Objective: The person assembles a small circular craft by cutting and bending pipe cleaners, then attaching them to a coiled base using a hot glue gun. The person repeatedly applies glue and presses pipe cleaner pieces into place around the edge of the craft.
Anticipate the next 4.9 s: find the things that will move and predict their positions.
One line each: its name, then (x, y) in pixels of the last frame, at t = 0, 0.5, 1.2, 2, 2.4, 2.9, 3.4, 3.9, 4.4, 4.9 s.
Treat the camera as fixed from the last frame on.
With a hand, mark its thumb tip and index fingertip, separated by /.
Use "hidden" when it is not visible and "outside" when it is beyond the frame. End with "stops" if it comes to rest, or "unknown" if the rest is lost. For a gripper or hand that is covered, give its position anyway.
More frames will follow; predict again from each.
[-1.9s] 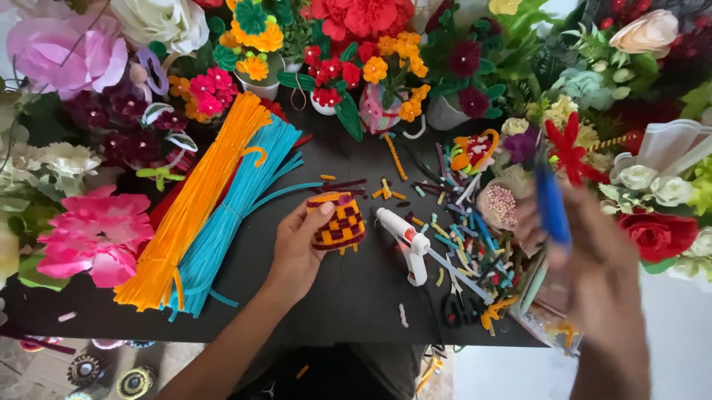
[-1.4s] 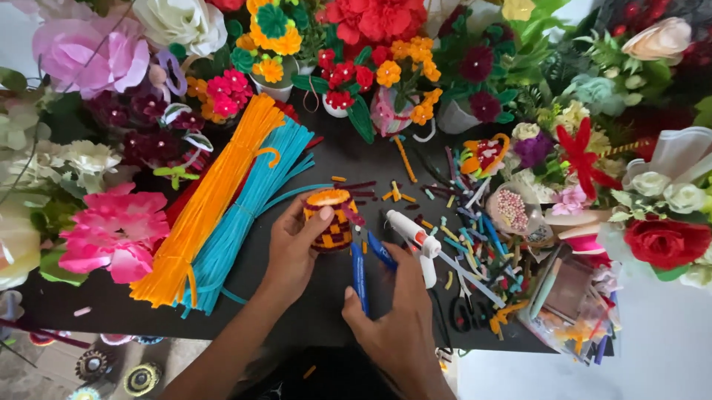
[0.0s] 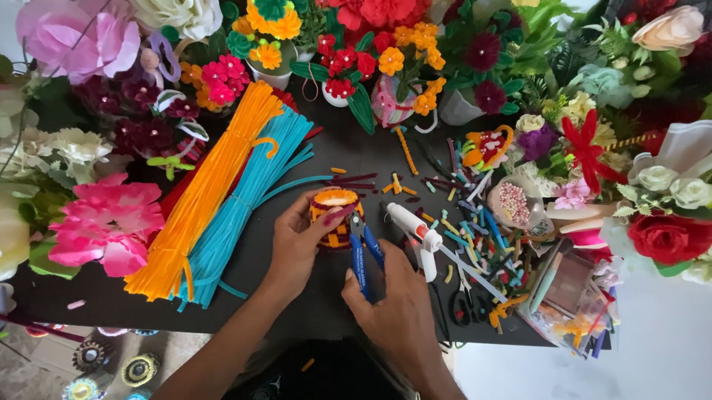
orange and maroon woven craft basket: (335, 217) (335, 217) (330, 214) (306, 211) (293, 194) (298, 184) (308, 181) (305, 196) (260, 232) hidden
blue-handled wire cutters: (364, 247) (361, 246) (395, 263) (369, 317) (466, 300) (466, 223) (460, 229) stops
short maroon pipe cleaner piece: (342, 213) (330, 228) (335, 259) stops
left hand: (338, 214)/(331, 188) (335, 209)/(334, 192) (316, 199)/(339, 190) (287, 181)/(317, 188) (263, 167)/(320, 177) (268, 155)/(323, 170) (276, 153)/(338, 168) (275, 170)/(334, 186) (232, 208)/(299, 224) unknown
right hand: (347, 279)/(376, 239) (343, 280)/(374, 237) (375, 280)/(393, 257) (358, 344)/(379, 304) (451, 324)/(483, 292) (447, 256)/(485, 228) (453, 286)/(470, 268) (334, 262)/(331, 266) (376, 263)/(383, 275) (377, 256)/(384, 266)

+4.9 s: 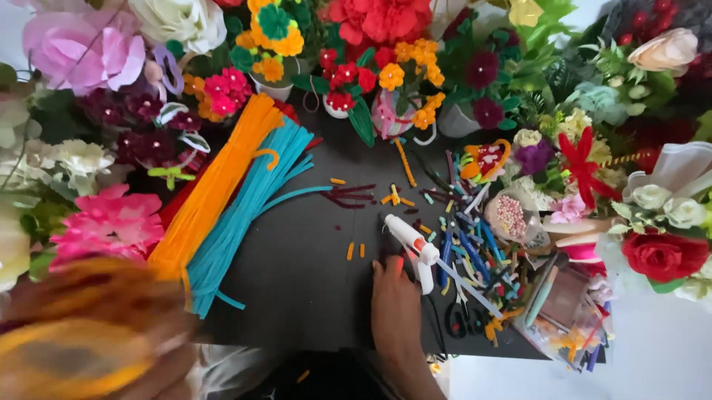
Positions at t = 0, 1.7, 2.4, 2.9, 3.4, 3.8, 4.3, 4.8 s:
short maroon pipe cleaner piece: (334, 284) (334, 284) (334, 284) (334, 284) (334, 284) (341, 230) (270, 245) (274, 247)
right hand: (375, 270)/(382, 280) (390, 361)/(387, 365) (461, 222)/(478, 231) (401, 173)/(410, 176) unknown

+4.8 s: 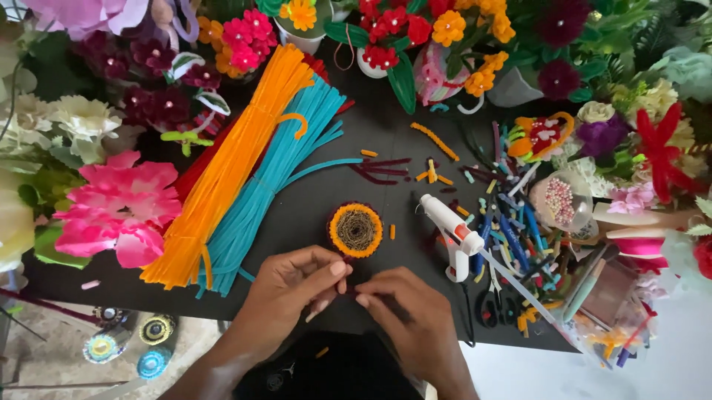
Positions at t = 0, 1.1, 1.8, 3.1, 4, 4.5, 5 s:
short maroon pipe cleaner piece: (350, 286) (360, 296) (359, 246) stops
left hand: (343, 266)/(352, 276) (339, 268)/(348, 276) (345, 226)/(345, 226) (342, 233)/(338, 223) (340, 239)/(338, 226) stops
right hand: (361, 299)/(355, 290) (377, 284)/(372, 278) (375, 247)/(376, 237) (369, 241)/(372, 229) (370, 245)/(374, 228) (363, 247)/(371, 230) (364, 249)/(369, 236)

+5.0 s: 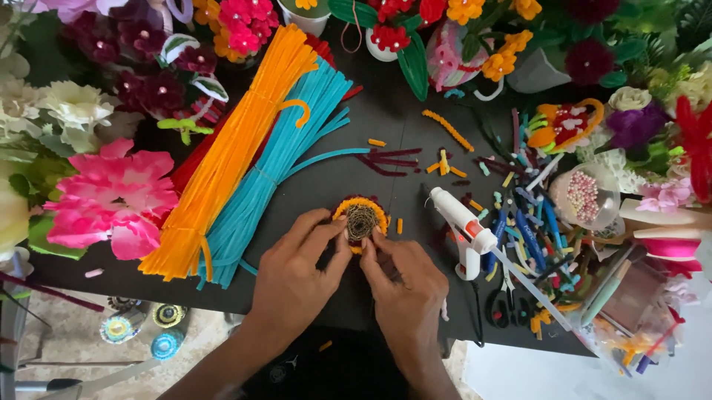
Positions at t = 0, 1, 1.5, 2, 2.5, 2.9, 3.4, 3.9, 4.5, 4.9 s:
short maroon pipe cleaner piece: (495, 164) (495, 164) (495, 164) (495, 164) (502, 163) (432, 167) (354, 210) (352, 213) (364, 209) (367, 212)
left hand: (345, 238)/(341, 223) (358, 243)/(340, 229) (363, 247)/(343, 229) stops
right hand: (367, 247)/(373, 234) (372, 251)/(373, 231) (375, 295)/(381, 254) (565, 238)/(572, 235) (512, 162)/(516, 159) (454, 175)/(441, 170) (393, 204)/(385, 206) (391, 204)/(389, 207) (380, 207)/(384, 211) (371, 205)/(380, 219)

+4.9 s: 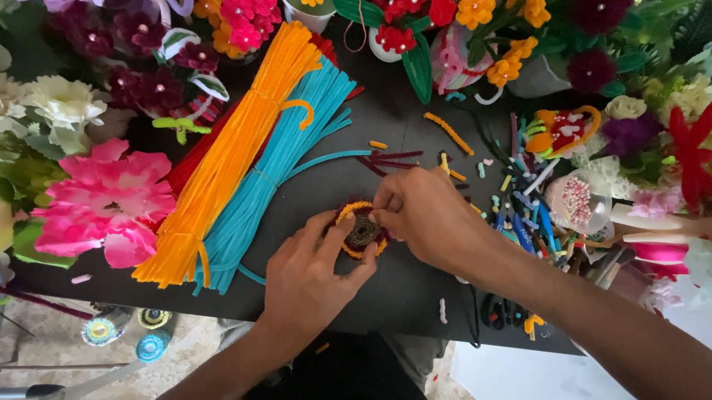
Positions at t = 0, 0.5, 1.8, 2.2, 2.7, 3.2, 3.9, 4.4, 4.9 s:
short maroon pipe cleaner piece: (369, 217) (369, 218) (388, 222) (409, 273) (373, 273) (373, 260) (374, 253) (370, 253) (370, 244)
left hand: (369, 248)/(351, 221) (370, 247)/(349, 222) (370, 241)/(369, 225) (395, 291)/(386, 259) (367, 292)/(358, 283) (363, 273)/(356, 266) (365, 260)/(351, 267) (358, 259)/(348, 261) (355, 242)/(347, 249)
right hand: (374, 209)/(383, 223) (383, 226)/(392, 227) (400, 238)/(408, 236) (433, 303)/(430, 284) (383, 289)/(389, 277) (383, 270)/(391, 260) (384, 267)/(388, 260) (366, 283)/(377, 274) (365, 274)/(372, 266)

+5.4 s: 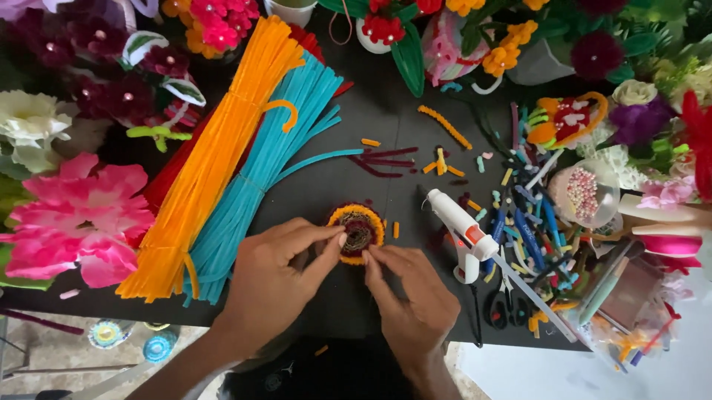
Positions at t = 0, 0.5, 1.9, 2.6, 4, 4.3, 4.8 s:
blue-handled wire cutters: (514, 224) (514, 224) (514, 224) (514, 224) (514, 224) (514, 224) (532, 236)
short maroon pipe cleaner piece: (359, 227) (362, 221) (369, 225) (369, 224) (422, 306) (448, 316) (453, 324)
left hand: (343, 245)/(346, 228) (340, 229)/(339, 217) (355, 253)/(341, 222) (354, 255)/(343, 222) (416, 311)/(418, 308) (440, 319)/(442, 315) (446, 329)/(448, 325)
right hand: (366, 260)/(373, 248) (368, 250)/(373, 240) (372, 253)/(378, 239) (370, 247)/(377, 242) (479, 300)/(488, 297) (494, 258)/(545, 240) (507, 256)/(555, 245)

